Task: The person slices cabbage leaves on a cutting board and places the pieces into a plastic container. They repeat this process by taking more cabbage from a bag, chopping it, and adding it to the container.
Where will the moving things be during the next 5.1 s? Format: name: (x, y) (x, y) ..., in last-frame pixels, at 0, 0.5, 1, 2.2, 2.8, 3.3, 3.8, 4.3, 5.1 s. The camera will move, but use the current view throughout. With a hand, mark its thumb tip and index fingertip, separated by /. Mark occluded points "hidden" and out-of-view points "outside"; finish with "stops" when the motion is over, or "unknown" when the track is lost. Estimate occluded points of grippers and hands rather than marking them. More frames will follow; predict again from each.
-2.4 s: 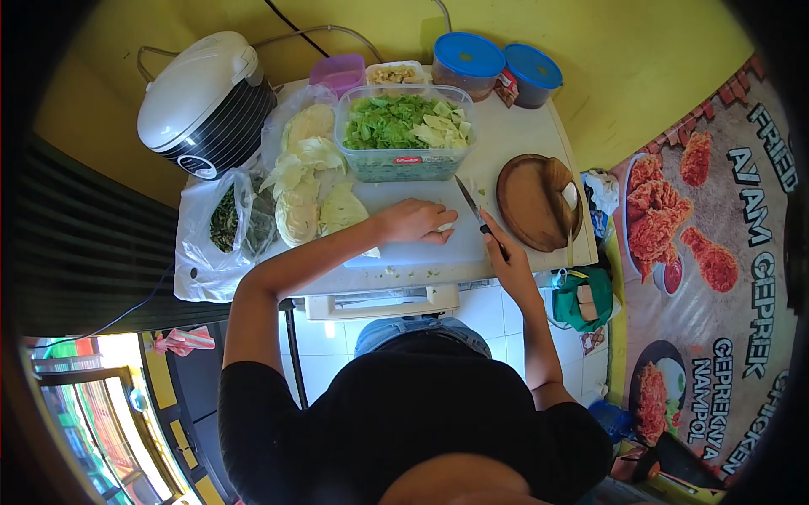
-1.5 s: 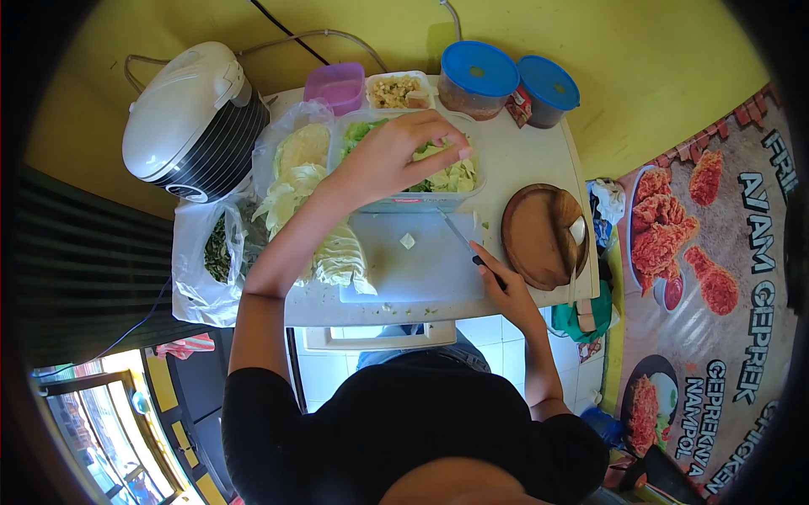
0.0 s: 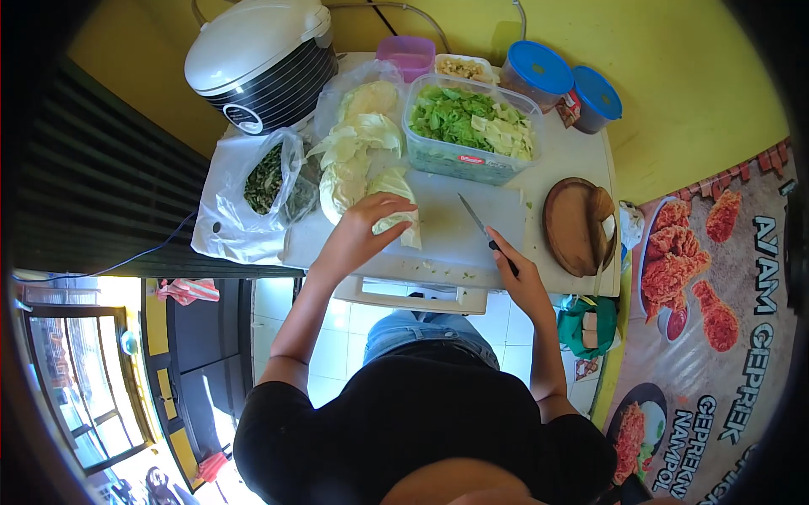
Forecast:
black-handled knife: (487, 235) (478, 246) (465, 250) (457, 247) (460, 246) (465, 252) (466, 250) (467, 259) (473, 267)
large cabbage leaf wedge: (396, 206) (422, 209) stops
left hand: (406, 222)/(414, 203) (447, 245)/(446, 225) (444, 245)/(443, 227) (442, 243)/(441, 231) (445, 243)/(442, 232) stops
right hand: (495, 255)/(490, 229) (484, 266)/(481, 237) (467, 281)/(467, 247) (461, 287)/(463, 247) (465, 282)/(466, 247) (471, 290)/(471, 253) (471, 285)/(472, 250) (472, 299)/(473, 262) (477, 287)/(475, 254)

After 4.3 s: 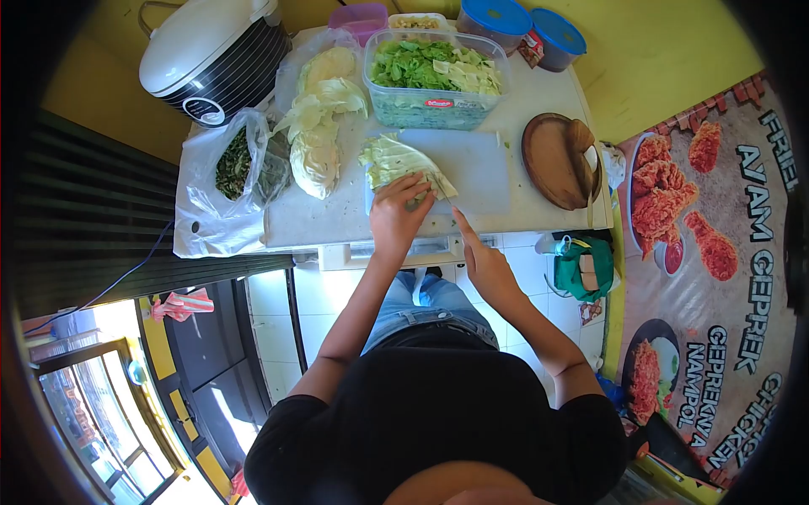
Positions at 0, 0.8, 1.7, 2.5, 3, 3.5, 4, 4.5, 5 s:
black-handled knife: (453, 206) (459, 213) (461, 214) (462, 217) (450, 192) stops
right hand: (465, 247)/(459, 208) (468, 233)/(460, 199) (473, 251)/(468, 211) (474, 246)/(466, 208) (461, 222)/(453, 187) (458, 227)/(449, 187) (462, 217)/(451, 180) stops

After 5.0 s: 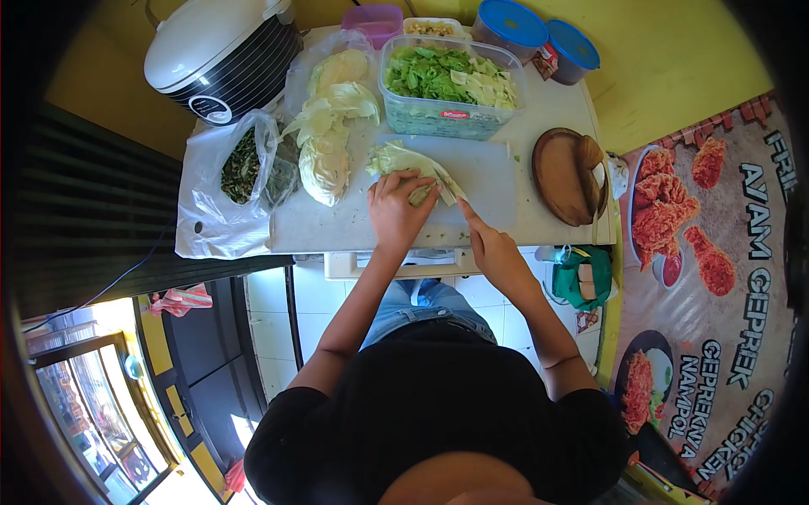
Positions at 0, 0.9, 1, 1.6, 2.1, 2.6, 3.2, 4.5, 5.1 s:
black-handled knife: (459, 199) (489, 241) (483, 229) (452, 193) (457, 188) (457, 185) (460, 194) (460, 196) (455, 189)
right hand: (472, 234)/(463, 196) (499, 262)/(489, 228) (492, 252)/(483, 217) (465, 229)/(454, 190) (470, 217)/(458, 185) (471, 210)/(458, 182) (474, 221)/(464, 192) (472, 225)/(466, 188) (466, 221)/(457, 185)

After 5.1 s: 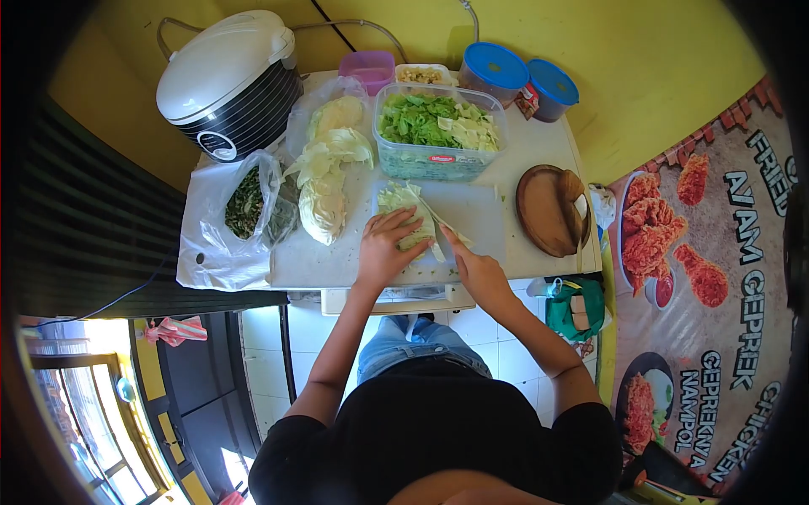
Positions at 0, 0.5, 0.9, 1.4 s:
black-handled knife: (444, 229) (441, 221) (456, 242) (453, 236)
right hand: (455, 258)/(445, 224) (455, 243)/(445, 212) (468, 270)/(458, 239) (464, 256)/(456, 223)

